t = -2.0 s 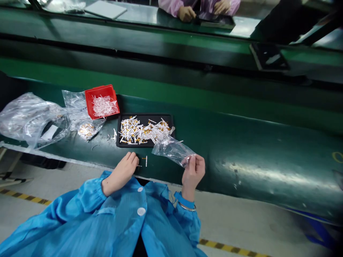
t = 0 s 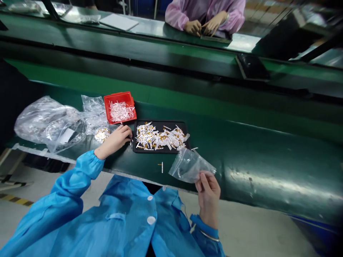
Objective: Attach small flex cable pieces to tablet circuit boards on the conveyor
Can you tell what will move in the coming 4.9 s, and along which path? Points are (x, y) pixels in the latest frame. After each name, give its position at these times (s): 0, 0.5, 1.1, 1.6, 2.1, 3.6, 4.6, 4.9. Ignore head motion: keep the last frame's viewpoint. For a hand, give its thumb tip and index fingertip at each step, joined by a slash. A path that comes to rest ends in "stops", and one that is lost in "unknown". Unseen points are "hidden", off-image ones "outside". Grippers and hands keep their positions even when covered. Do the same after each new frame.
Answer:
small clear zip bag: (190, 166) (192, 165) (197, 163) (201, 162) (201, 162) (203, 159) stops
left hand: (130, 139)/(131, 138) (124, 136)/(126, 140) (131, 143)/(131, 141) (126, 141)/(126, 144) (101, 114)/(100, 115) (163, 168)/(163, 171) (119, 123)/(118, 123) (112, 115)/(113, 116)
right hand: (200, 174)/(199, 174) (202, 173)/(200, 174) (205, 174)/(205, 174) (208, 174)/(206, 174) (207, 173)/(207, 173) (213, 171)/(208, 171) (211, 172)/(210, 172) (210, 172)/(210, 172)

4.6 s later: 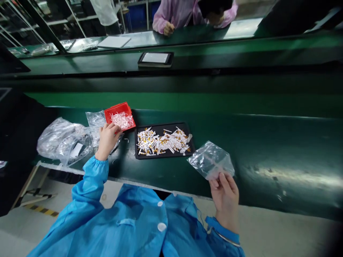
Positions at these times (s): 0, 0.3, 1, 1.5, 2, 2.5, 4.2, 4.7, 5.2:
small clear zip bag: (211, 161) (211, 161) (211, 162) (212, 161) (211, 161) (212, 161) (211, 159) (217, 166) hidden
larger crinkled clear zip bag: (95, 122) (95, 122) (95, 122) (95, 122) (95, 122) (95, 122) (89, 116) (134, 182) (153, 178)
red plastic bin of white strips: (120, 117) (120, 117) (120, 117) (120, 117) (120, 118) (119, 125) stops
left hand: (121, 132)/(120, 133) (114, 126)/(115, 127) (127, 141)/(132, 140) (124, 120)/(124, 120) (123, 122)/(120, 117) (123, 139)/(126, 136) (86, 112)/(83, 113) (132, 170)/(138, 153) (155, 171)/(158, 147)
right hand: (220, 175)/(221, 174) (219, 174)/(220, 174) (219, 175)/(220, 175) (219, 175)/(220, 174) (219, 175)/(220, 174) (218, 175)/(220, 174) (218, 176)/(219, 170) (220, 183)/(223, 177) unknown

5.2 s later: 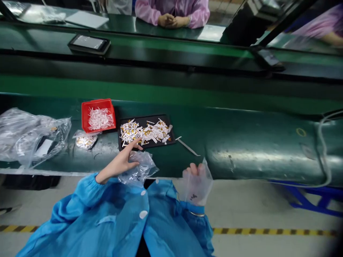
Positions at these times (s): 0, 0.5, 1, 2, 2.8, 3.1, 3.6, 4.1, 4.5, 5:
larger crinkled clear zip bag: (138, 168) (140, 169) (141, 168) (139, 173) (139, 176) (139, 176) (135, 171) (134, 169) (135, 166) (136, 167)
left hand: (140, 162)/(141, 139) (145, 163)/(144, 137) (142, 156)/(143, 140) (144, 150)/(147, 146) (153, 166)/(150, 152) (147, 155)/(149, 151) (137, 148)/(138, 144) (137, 151)/(137, 141) (138, 150)/(135, 139) (141, 152)/(141, 141)

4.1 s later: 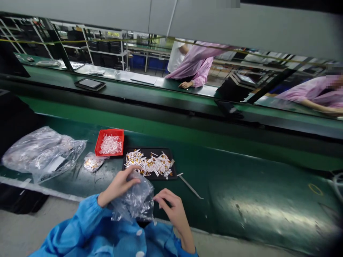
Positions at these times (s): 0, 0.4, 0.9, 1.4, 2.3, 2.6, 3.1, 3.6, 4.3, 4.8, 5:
left hand: (140, 180)/(140, 170) (141, 179)/(140, 167) (144, 182)/(144, 170) (140, 172)/(142, 167) (138, 167)/(134, 173) (143, 176)/(138, 175) (149, 191)/(144, 193) (137, 204)/(144, 187) (133, 211)/(135, 186) stops
right hand: (156, 196)/(154, 201) (154, 191)/(155, 184) (154, 189)/(153, 191) (155, 191)/(154, 192) (150, 194)/(149, 192) (151, 195)/(152, 190) (166, 196)/(165, 192) (141, 208)/(140, 193) (132, 216)/(145, 189) (137, 220)/(140, 195) (141, 218)/(145, 194)

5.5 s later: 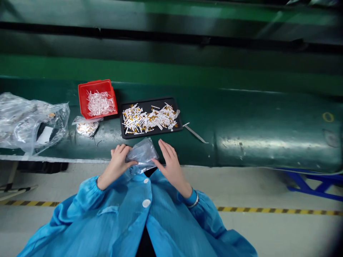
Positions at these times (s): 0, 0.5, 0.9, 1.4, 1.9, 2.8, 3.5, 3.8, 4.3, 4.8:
larger crinkled clear zip bag: (142, 155) (150, 170) (149, 164) (151, 167) (155, 163) (155, 159) (156, 165) (155, 164) (155, 163) (155, 161)
left hand: (136, 160)/(132, 152) (140, 172)/(144, 171) (139, 159)/(138, 157) (140, 155)/(139, 156) (131, 157)/(129, 156) (145, 161)/(147, 148) (142, 163)/(145, 161) (145, 164)/(152, 157) (131, 158)/(148, 155) (147, 154)/(144, 156)
right hand: (153, 160)/(159, 141) (156, 168)/(152, 169) (158, 163)/(155, 164) (157, 166)/(155, 163) (161, 161)/(159, 161) (161, 158)/(158, 159) (166, 161)/(161, 160) (164, 160)/(159, 159) (163, 161)/(157, 158) (162, 160)/(156, 157)

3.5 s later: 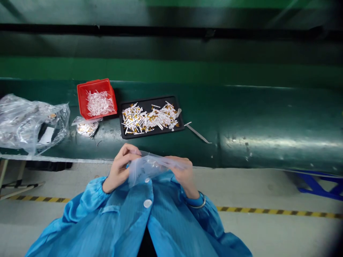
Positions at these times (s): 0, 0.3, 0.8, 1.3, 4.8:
larger crinkled clear zip bag: (155, 166) (154, 166) (154, 164) (154, 162) (175, 150)
left hand: (141, 164)/(144, 162) (144, 165)/(151, 158) (129, 160)/(147, 156) (146, 156)/(143, 157) (150, 156)/(153, 156)
right hand: (165, 162)/(160, 161) (164, 161)/(158, 160) (163, 162)/(157, 159) (161, 161)/(156, 158) (185, 158)/(179, 153)

